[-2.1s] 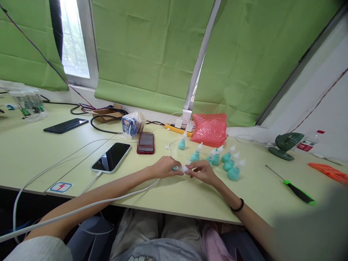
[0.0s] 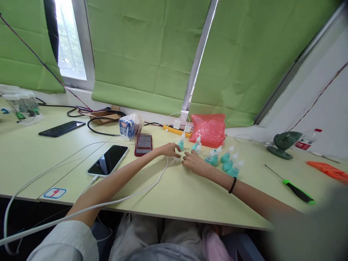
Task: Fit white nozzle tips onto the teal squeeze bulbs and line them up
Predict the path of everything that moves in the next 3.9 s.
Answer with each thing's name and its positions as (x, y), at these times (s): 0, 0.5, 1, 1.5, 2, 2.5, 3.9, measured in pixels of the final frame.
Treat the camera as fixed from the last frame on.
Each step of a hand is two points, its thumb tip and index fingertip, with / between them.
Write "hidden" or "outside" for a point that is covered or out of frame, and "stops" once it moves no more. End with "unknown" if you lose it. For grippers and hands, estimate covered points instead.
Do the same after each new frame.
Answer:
white nozzle tip: hidden (176, 148) (176, 161) (178, 162) (180, 163) hidden hidden
left hand: (179, 155)/(180, 151) (173, 149)/(176, 148) (176, 161)/(178, 157) (178, 164)/(179, 161) (179, 165)/(180, 162) (180, 165)/(184, 164) (182, 164)/(181, 164)
right hand: (190, 163)/(187, 165) (180, 169)/(178, 165) (182, 161)/(182, 161) (181, 161)/(183, 165) (182, 159)/(182, 165) (183, 158)/(181, 164) (181, 161)/(182, 165)

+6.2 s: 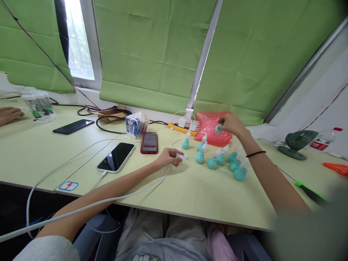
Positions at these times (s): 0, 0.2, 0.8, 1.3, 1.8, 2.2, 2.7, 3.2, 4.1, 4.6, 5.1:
teal squeeze bulb: hidden (204, 133) (183, 168) (181, 166) (179, 162) (177, 159) (176, 162) (178, 166) (174, 154) stops
translucent white nozzle base: (180, 157) (176, 150) (185, 154) (187, 156) (190, 157) (186, 159) (186, 162) (186, 168) (182, 153) stops
left hand: (184, 161)/(184, 156) (180, 150)/(180, 150) (183, 155)/(184, 151) (186, 167)/(183, 166) (186, 167)/(181, 165) (182, 165)/(178, 164) (182, 167)/(179, 165) (180, 169)/(179, 167) (181, 157)/(180, 152) (182, 160)/(181, 156) (182, 160)/(182, 157)

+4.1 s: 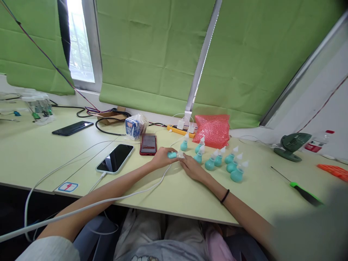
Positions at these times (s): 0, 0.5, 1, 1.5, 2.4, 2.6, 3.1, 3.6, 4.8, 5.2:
teal squeeze bulb: (172, 155) (172, 156) (171, 156) (172, 157) (174, 160) (175, 160) (177, 162) (175, 161) (176, 156) (177, 151)
translucent white nozzle base: (180, 154) (179, 158) (180, 157) (180, 157) (182, 159) (182, 159) (182, 160) (182, 159) (178, 146) (179, 143)
white nozzle tip: (186, 158) (188, 158) (186, 156) (184, 156) (185, 158) (186, 157) (185, 159) (185, 157) (180, 140) (182, 138)
left hand: (180, 158)/(178, 154) (180, 161)/(179, 157) (181, 161)/(180, 158) (182, 162)/(181, 160) (183, 164)/(182, 158) (184, 163)/(182, 157) (183, 163)/(181, 158) (183, 163)/(182, 156) (180, 149)/(178, 149) (181, 146)/(179, 144)
right hand: (182, 162)/(179, 158) (186, 158)/(188, 155) (189, 156)/(191, 155) (189, 155)/(191, 156) (189, 156)/(191, 157) (190, 155)/(190, 156) (188, 156)/(189, 158) (189, 155)/(190, 158) (196, 151)/(196, 148) (203, 148)/(201, 140)

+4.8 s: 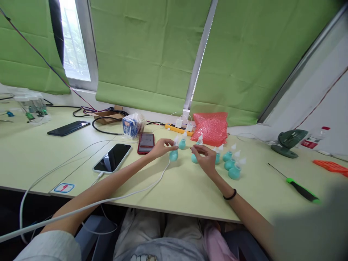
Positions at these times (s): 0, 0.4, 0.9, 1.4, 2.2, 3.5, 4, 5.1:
teal squeeze bulb: (173, 155) (175, 149) (173, 147) stops
translucent white nozzle: (201, 147) (201, 147) (199, 147) (197, 148) (187, 146) (183, 158) (181, 157) (183, 159)
left hand: (178, 148)/(176, 147) (179, 145)/(177, 142) (175, 142)/(174, 138) (174, 148)/(172, 141) (175, 149)/(172, 140) (182, 152)/(175, 158) (186, 155)/(177, 164) (178, 162)/(178, 158)
right hand: (194, 149)/(193, 146) (200, 146)/(199, 138) (198, 150)/(199, 138) (193, 154)/(198, 142) (191, 156)/(189, 148) (184, 162)/(186, 162) stops

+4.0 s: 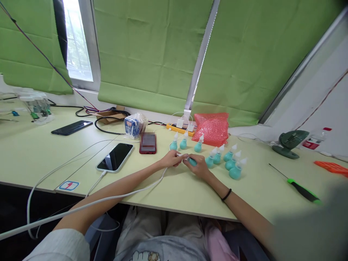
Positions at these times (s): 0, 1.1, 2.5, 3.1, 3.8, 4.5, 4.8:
left hand: (187, 154)/(179, 163) (179, 162)/(180, 157) (182, 160)/(184, 161) (183, 159)/(183, 158) (182, 161)/(181, 163) (182, 157)/(183, 156) (183, 152)/(183, 153)

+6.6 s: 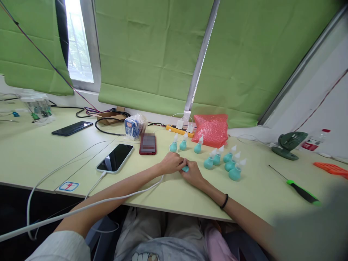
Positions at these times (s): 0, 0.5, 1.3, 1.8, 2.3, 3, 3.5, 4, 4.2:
teal squeeze bulb: (185, 169) (184, 167) (183, 167) (191, 158) stops
left hand: (187, 161)/(179, 166) (185, 157)/(176, 164) (184, 156)/(176, 164) (183, 151)/(178, 159) (182, 162)/(180, 157) (179, 149)/(181, 141) (178, 153)/(181, 144) (181, 155)/(185, 152) (180, 160)/(185, 154)
right hand: (181, 167)/(181, 167) (179, 166)/(178, 164) (178, 166)/(178, 166) (187, 160)/(188, 155) (190, 155)/(191, 150) (189, 158)/(189, 151) (188, 158)/(189, 151) (189, 156)/(192, 146) (188, 157)/(189, 148)

